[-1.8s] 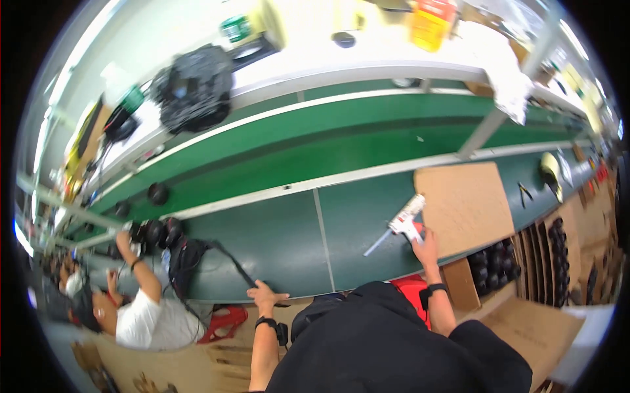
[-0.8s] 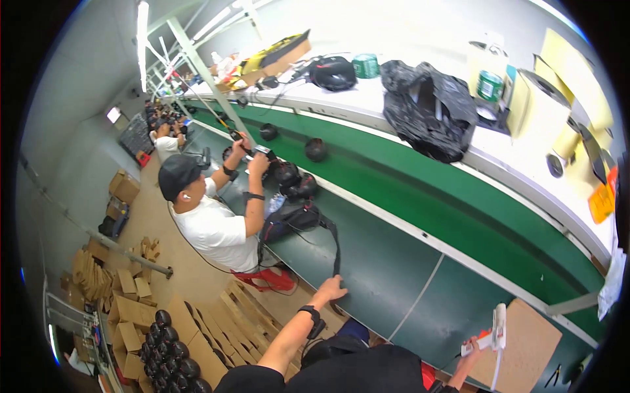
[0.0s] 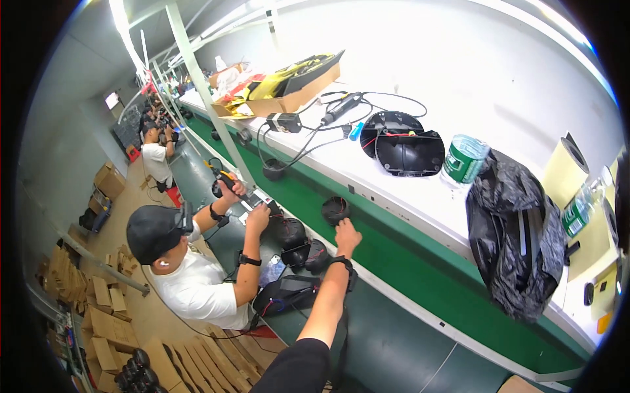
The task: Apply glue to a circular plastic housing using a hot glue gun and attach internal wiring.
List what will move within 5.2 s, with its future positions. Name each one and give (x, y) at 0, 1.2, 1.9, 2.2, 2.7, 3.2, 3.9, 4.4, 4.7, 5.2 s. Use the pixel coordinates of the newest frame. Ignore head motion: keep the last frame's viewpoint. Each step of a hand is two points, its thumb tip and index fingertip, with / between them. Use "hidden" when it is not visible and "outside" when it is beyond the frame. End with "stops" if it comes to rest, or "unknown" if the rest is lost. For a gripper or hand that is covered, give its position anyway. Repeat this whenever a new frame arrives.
round black plastic housing with red wires: (336, 210) (336, 210) (402, 250) (405, 332) (396, 376) (396, 377) (394, 377) (393, 377) (392, 377) (388, 373)
left hand: (357, 234)/(348, 220) (373, 244)/(370, 225) (399, 257)/(401, 243) (387, 348)/(399, 336) (380, 374)/(384, 370) (400, 363)/(398, 359) (397, 363)/(394, 360) (389, 365)/(388, 363) (381, 368)/(383, 367) (375, 372)/(381, 357)

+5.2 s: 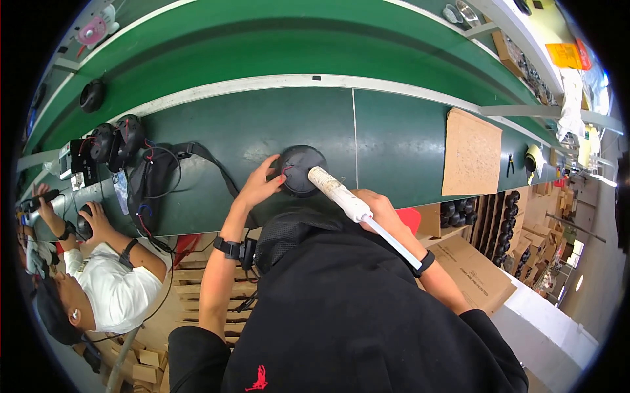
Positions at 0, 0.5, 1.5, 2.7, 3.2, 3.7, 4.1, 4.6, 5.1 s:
white hot glue gun: (341, 195) (345, 206) (337, 205) (350, 196) (368, 196) (427, 139) (423, 131) (427, 136) (431, 141)
round black plastic housing with red wires: (301, 170) (311, 175) (309, 178) (310, 177) (311, 178) (295, 210) (255, 307) (304, 356) (292, 360)
left hand: (288, 179)/(281, 158) (280, 168)/(280, 164) (328, 160)/(323, 159) (299, 172)/(301, 161) (298, 178)/(294, 158) (285, 223)/(267, 204) (261, 324)/(250, 320) (310, 360)/(312, 354) (294, 347)/(295, 356)
right hand: (358, 214)/(350, 196) (358, 222)/(356, 205) (352, 221)/(352, 208) (362, 213)/(363, 207) (374, 212)/(373, 203) (419, 155)/(427, 144) (412, 141)/(420, 136) (391, 132)/(396, 123) (397, 132)/(399, 124)

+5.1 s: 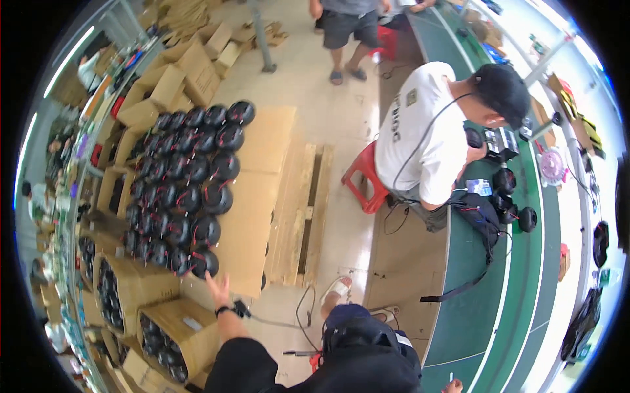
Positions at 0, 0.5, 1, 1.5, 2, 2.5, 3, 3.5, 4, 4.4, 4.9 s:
white hot glue gun: outside outside outside outside outside outside (473, 389) (456, 390) (454, 389) (457, 386) (459, 385)
round black plastic housing with red wires: (528, 219) (528, 219) (528, 219) (528, 219) (527, 240) (525, 271) (487, 305) (471, 310) (464, 344) (470, 350) (471, 357)
left hand: (225, 276)/(208, 269) (324, 293)/(322, 295) (421, 288)/(420, 277) (453, 297)/(449, 289) (510, 247)/(520, 235) (506, 280)/(515, 261) (467, 292)/(464, 293) (459, 293)/(468, 287) (441, 325)/(449, 323) (447, 332)/(460, 331) (452, 345)/(454, 348)
right hand: (453, 379)/(454, 379) (428, 389)/(426, 391) outside outside outside outside (451, 392)/(453, 389) (435, 389)/(436, 388) (430, 390)/(432, 388) stops

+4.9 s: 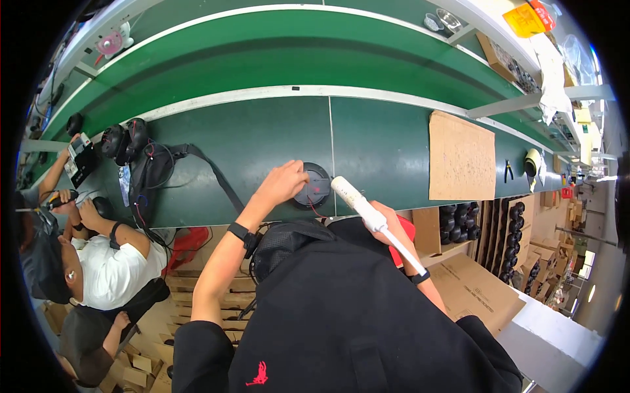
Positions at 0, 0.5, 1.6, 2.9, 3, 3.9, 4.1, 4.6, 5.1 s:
white hot glue gun: (358, 203) (340, 215) (325, 213) (331, 211) (329, 212) (329, 226) (329, 225) (332, 226) (334, 221)
round black plastic housing with red wires: (309, 185) (311, 191) (305, 193) (305, 192) (304, 189) (305, 206) stops
left hand: (302, 185)/(308, 178) (302, 180)/(302, 176) (305, 175)/(302, 172) (295, 192)/(293, 170) (294, 195)/(289, 172) (314, 183)/(314, 182) (310, 181)/(311, 180) (302, 186)/(303, 183) (295, 201)/(299, 198)
right hand: (367, 224)/(368, 215) (353, 228)/(352, 216) (339, 223)/(342, 215) (349, 228)/(348, 217) (346, 228)/(348, 218) (340, 241)/(343, 229) (340, 241)/(346, 230) (344, 238)/(350, 231) (346, 237)/(352, 230)

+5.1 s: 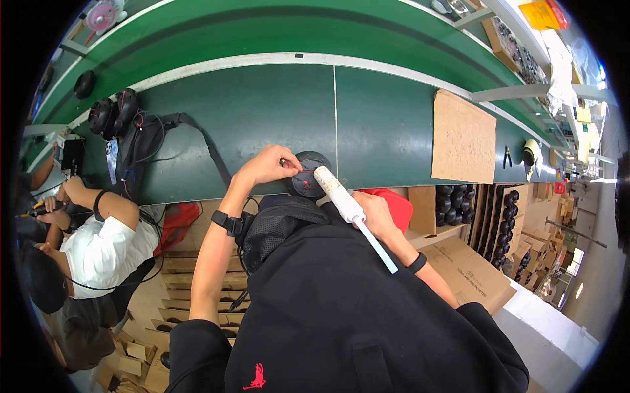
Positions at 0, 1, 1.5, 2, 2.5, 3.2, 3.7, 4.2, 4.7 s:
white hot glue gun: (339, 195) (392, 156) (413, 132) (410, 119) hidden hidden hidden hidden (414, 139)
round black plastic housing with red wires: (309, 175) (312, 172) (315, 179) (279, 218) (258, 343) (227, 356) (168, 352) (158, 345) (161, 351)
left hand: (295, 173)/(299, 170) (290, 178)/(289, 157) (317, 206)/(281, 168) (298, 216)/(251, 197) (259, 330)/(268, 337) (233, 333)/(234, 350) (170, 333)/(177, 350) (164, 334)/(174, 348) (275, 277)/(276, 275)
right hand: (349, 213)/(355, 205) (397, 175)/(402, 162) (405, 149)/(417, 135) (407, 136)/(414, 124) (401, 121)/(405, 117) (374, 138)/(373, 130) (386, 198)/(393, 181) (411, 181)/(416, 170) (396, 196)/(397, 199)

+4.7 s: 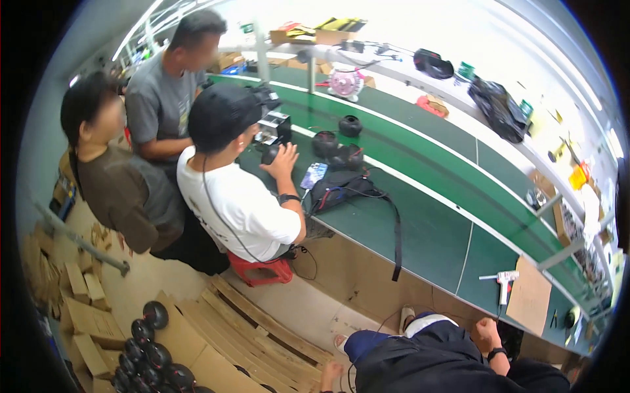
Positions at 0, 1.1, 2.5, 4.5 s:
white hot glue gun: (506, 281) (507, 281) (499, 246) (483, 265)
round black plastic housing with red wires: (349, 126) (349, 126) (437, 213) (454, 244)
left hand: (339, 363)/(339, 363) (404, 231)/(402, 230) (417, 220)/(418, 223) (448, 250)/(446, 249)
right hand: (481, 325)/(480, 329) (491, 304)/(506, 297) (493, 275)/(494, 269) (476, 302)/(475, 292)

